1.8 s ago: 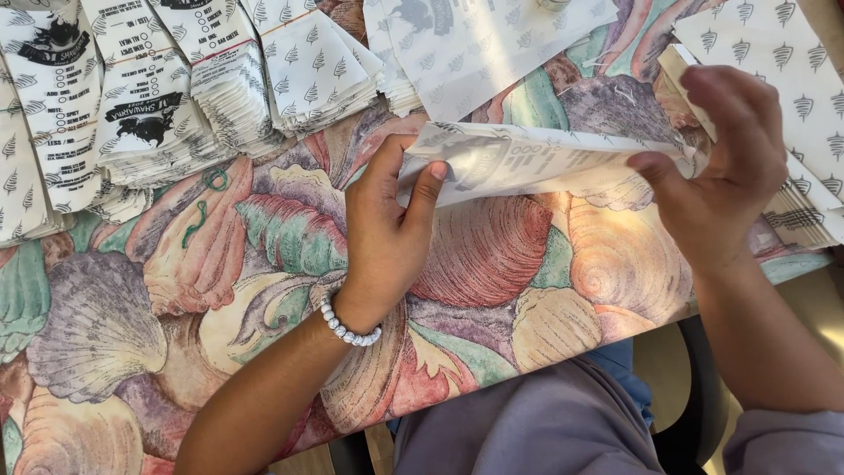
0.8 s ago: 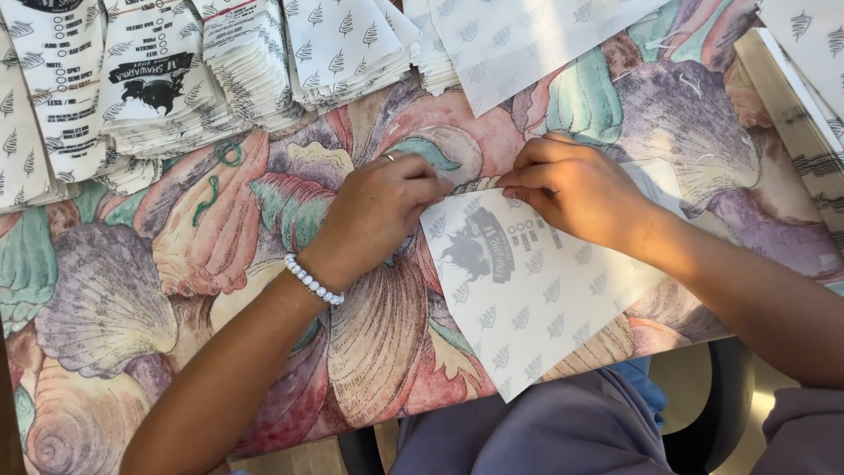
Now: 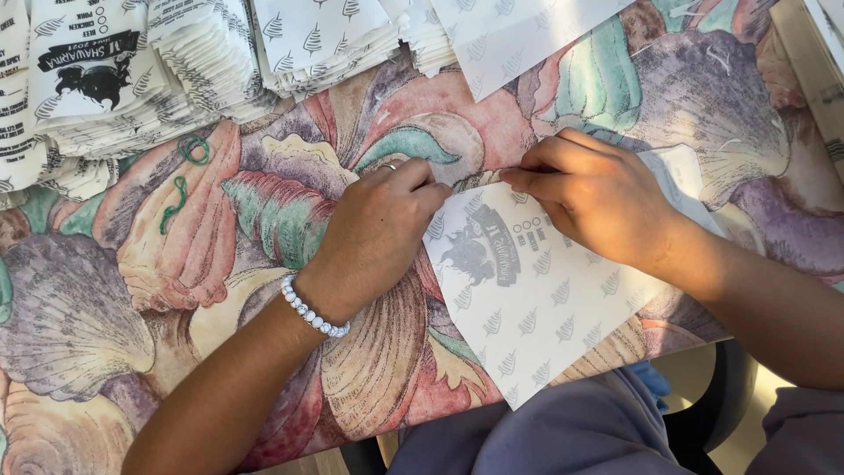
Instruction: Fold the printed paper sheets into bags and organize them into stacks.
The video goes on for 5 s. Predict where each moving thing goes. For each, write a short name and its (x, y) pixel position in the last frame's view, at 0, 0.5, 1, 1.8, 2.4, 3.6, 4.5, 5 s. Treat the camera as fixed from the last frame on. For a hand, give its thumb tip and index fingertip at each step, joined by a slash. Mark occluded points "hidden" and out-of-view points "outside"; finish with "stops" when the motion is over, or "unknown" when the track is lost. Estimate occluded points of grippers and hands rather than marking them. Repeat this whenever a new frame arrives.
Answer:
white printed paper sheet: (547, 277) (551, 275) (547, 273) (544, 270) (561, 271) (550, 277) (554, 268) (553, 259)
left hand: (427, 199)/(443, 201) (424, 202)/(441, 200) (429, 212)/(438, 206) (385, 227)/(378, 240) (425, 210)/(439, 199) (441, 250)/(459, 198) (445, 246)/(472, 190) (457, 238)/(482, 184)
right hand: (535, 184)/(516, 180) (544, 186)/(522, 182) (542, 195)/(479, 188) (539, 192)/(476, 191) (529, 185)/(452, 185) (586, 172)/(550, 187) (679, 163)/(615, 152) (653, 166)/(607, 156)

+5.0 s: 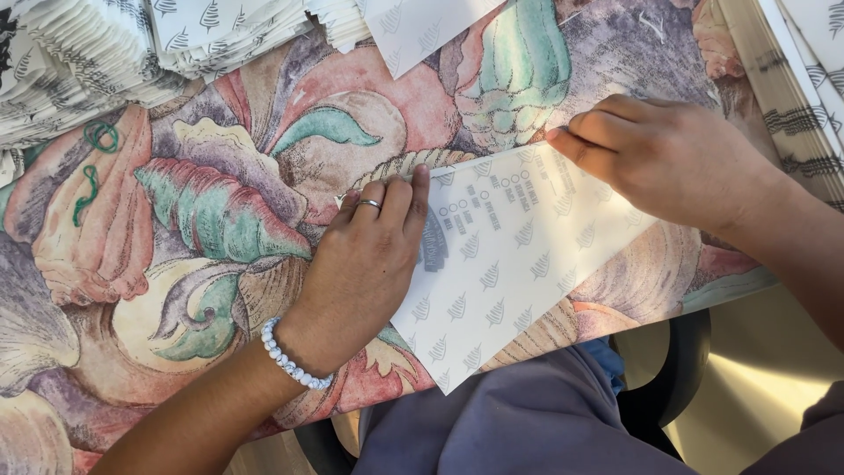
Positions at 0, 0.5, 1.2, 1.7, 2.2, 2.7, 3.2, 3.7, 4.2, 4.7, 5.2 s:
white printed paper sheet: (501, 244) (501, 238) (500, 236) (497, 233) (492, 246) (485, 263) (499, 250) (523, 230) (623, 119) (541, 76) (547, 241)
left hand: (397, 224)/(422, 166) (405, 224)/(433, 165) (412, 218)/(448, 155) (411, 217)/(435, 163) (417, 222)/(431, 164) (406, 238)/(431, 184) (507, 204)/(510, 142) (541, 190)/(524, 103) (558, 167)/(517, 104) (445, 200)/(416, 177) (261, 219)/(336, 173)
right hand: (607, 143)/(559, 134) (613, 149)/(537, 143) (596, 148)/(518, 152) (602, 140)/(593, 138) (565, 166)/(526, 135) (548, 181)/(522, 163) (647, 152)/(619, 151) (745, 93)/(752, 34) (671, 193)/(696, 53) (571, 121)/(598, 75) (539, 190)/(485, 135)

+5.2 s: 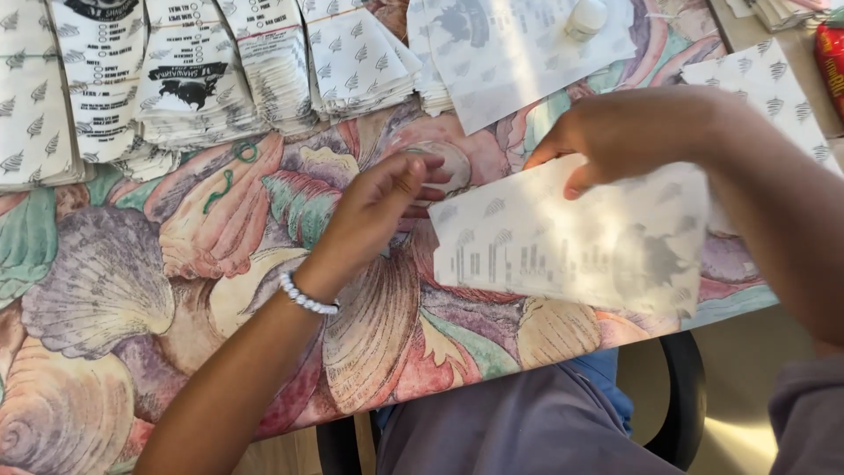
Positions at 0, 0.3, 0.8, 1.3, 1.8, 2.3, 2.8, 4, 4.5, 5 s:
white printed paper sheet: (574, 235) (545, 219) (546, 223) (547, 223) (543, 221) (542, 220) (549, 195) (514, 197) (488, 176) (485, 169)
white printed paper sheet: hidden hidden hidden hidden hidden hidden hidden hidden (627, 207) (636, 286)
left hand: (422, 169)/(445, 166) (427, 195)/(437, 170) (436, 204)/(444, 184) (434, 207)/(445, 188) (430, 208)/(442, 190) (427, 205)/(441, 196) (431, 197)/(440, 190) (406, 181)/(420, 169) (386, 184)/(395, 172) (363, 171)/(373, 161)
right hand: (570, 194)/(530, 165) (551, 184)/(526, 154) (545, 187)/(524, 164) (545, 187)/(522, 162) (539, 182)/(512, 159) (530, 177)/(505, 146) (485, 300)/(484, 264) unknown

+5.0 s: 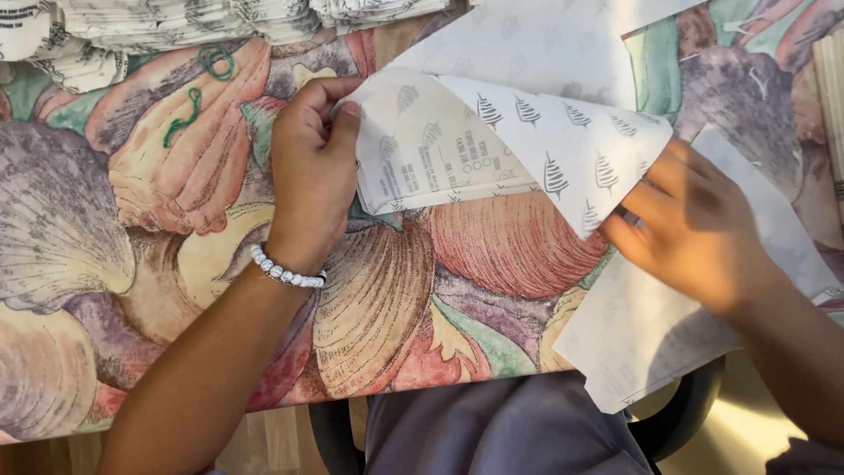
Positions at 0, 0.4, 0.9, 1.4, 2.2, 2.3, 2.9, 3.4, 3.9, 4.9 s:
white printed paper sheet: (514, 119) (499, 122) (503, 123) (509, 123) (513, 122) (514, 123) (532, 139) (542, 148) (538, 149) (530, 153)
left hand: (353, 103)/(367, 89) (361, 114)/(370, 95) (364, 134)/(376, 106) (380, 142)/(383, 110) (378, 139)/(381, 114) (383, 140)/(388, 115) (400, 174)/(402, 157) (406, 228)/(418, 215) (401, 241)/(431, 212) (413, 234)/(440, 211)
right hand: (629, 194)/(606, 196) (551, 197)/(544, 173) (561, 202)/(559, 192) (535, 217)/(512, 197) (565, 200)/(544, 193) (560, 199)/(548, 179) (593, 178)/(564, 179) (505, 211)/(484, 200) (524, 208)/(510, 198) (605, 179)/(581, 180)

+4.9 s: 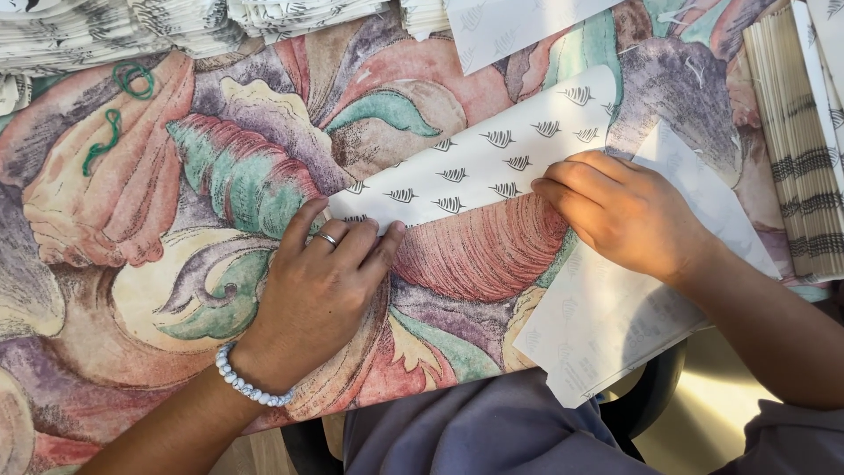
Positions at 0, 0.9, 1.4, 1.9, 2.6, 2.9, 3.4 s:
white printed paper sheet: (485, 161) (484, 160) (479, 160) (479, 158) (465, 157) (463, 149) (465, 150)
left hand: (370, 254)/(397, 227) (372, 239)/(391, 211) (353, 247)/(389, 219) (364, 247)/(378, 239) (356, 248)/(433, 209) (350, 247)/(435, 203) (354, 244)/(430, 212)
right hand: (563, 183)/(541, 184) (537, 202)/(511, 190) (532, 200)/(510, 190) (424, 198)/(400, 162) (541, 147)/(554, 168) (543, 168)/(519, 176) (565, 178)/(531, 182)

